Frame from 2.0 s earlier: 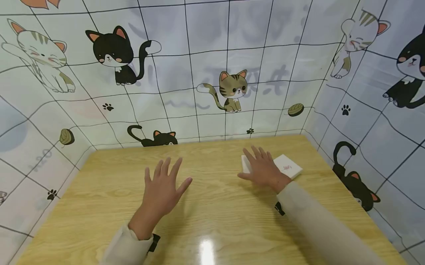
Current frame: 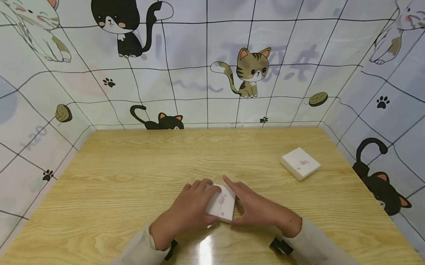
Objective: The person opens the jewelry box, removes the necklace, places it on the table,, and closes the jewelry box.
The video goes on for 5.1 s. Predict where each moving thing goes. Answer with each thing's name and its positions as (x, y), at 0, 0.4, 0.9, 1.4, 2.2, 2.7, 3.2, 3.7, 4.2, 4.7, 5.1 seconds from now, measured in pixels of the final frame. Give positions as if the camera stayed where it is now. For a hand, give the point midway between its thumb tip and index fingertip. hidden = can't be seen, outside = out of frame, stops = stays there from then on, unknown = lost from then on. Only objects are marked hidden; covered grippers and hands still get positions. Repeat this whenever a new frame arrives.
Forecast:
white jewelry box lid with pink flower print: (222, 203) (219, 208) (219, 208) (220, 204) (221, 200) (222, 203) (222, 202) (222, 202) (222, 200) (197, 191) (183, 199)
left hand: (223, 205) (221, 209) (221, 211) (221, 208) (224, 202) (225, 207) (224, 206) (225, 205) (224, 201) (201, 194) (185, 200)

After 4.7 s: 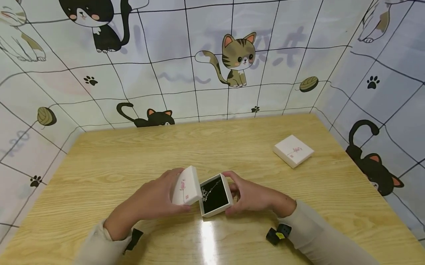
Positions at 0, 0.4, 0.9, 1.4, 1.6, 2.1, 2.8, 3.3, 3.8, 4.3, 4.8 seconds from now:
white jewelry box lid with pink flower print: (185, 186) (172, 195) (172, 196) (160, 191) stops
left hand: (191, 189) (175, 197) (175, 196) (193, 181) (209, 183) (217, 188) (214, 199) stops

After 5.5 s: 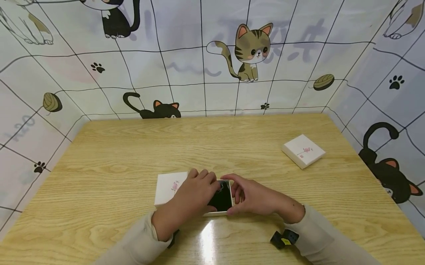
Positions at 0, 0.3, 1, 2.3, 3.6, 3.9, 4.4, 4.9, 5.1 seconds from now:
silver necklace: (220, 187) (221, 188) (220, 189) (216, 198) (221, 197) stops
left hand: (219, 200) (219, 202) (222, 200) (214, 188) (216, 189) (216, 189) (216, 191) stops

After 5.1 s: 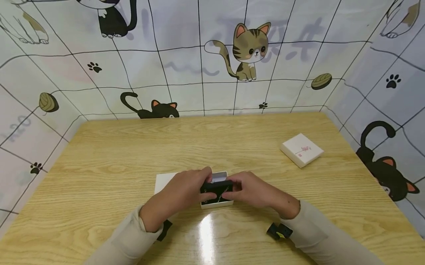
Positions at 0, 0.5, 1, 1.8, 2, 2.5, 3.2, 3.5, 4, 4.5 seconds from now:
right hand: (225, 195) (225, 197) (226, 196) (221, 183) (221, 184) stops

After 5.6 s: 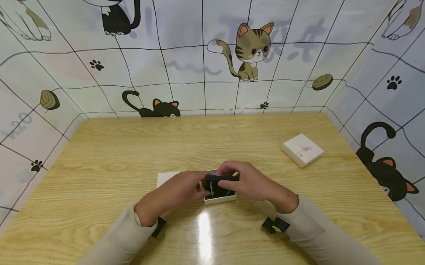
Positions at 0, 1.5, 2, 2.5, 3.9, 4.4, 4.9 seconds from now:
silver necklace: (214, 191) (223, 197) (225, 190) (225, 188) (224, 179) stops
left hand: (214, 190) (221, 190) stops
right hand: (220, 181) (223, 179) (230, 179) (226, 182) (229, 177) stops

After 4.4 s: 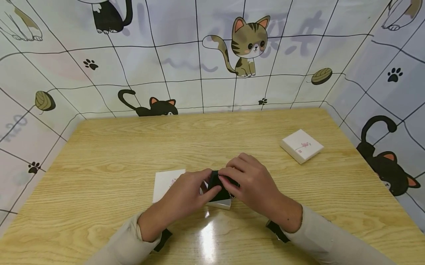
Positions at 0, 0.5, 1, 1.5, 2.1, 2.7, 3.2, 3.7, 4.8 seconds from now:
black foam jewelry insert: (221, 185) (221, 185) (221, 185) (222, 185) (222, 186) (222, 186) (221, 180) (219, 176) (216, 168)
silver necklace: (221, 177) (221, 177) (229, 191) (229, 190) (231, 190) (231, 190) (230, 187) (221, 166) (223, 169)
left hand: (220, 189) (221, 188) (221, 188) (221, 189) (220, 191) (220, 189) (219, 183) (219, 177) (212, 170)
right hand: (223, 176) (224, 176) (225, 175) (226, 173) (227, 172) (228, 172) (226, 170) (226, 167) (228, 159)

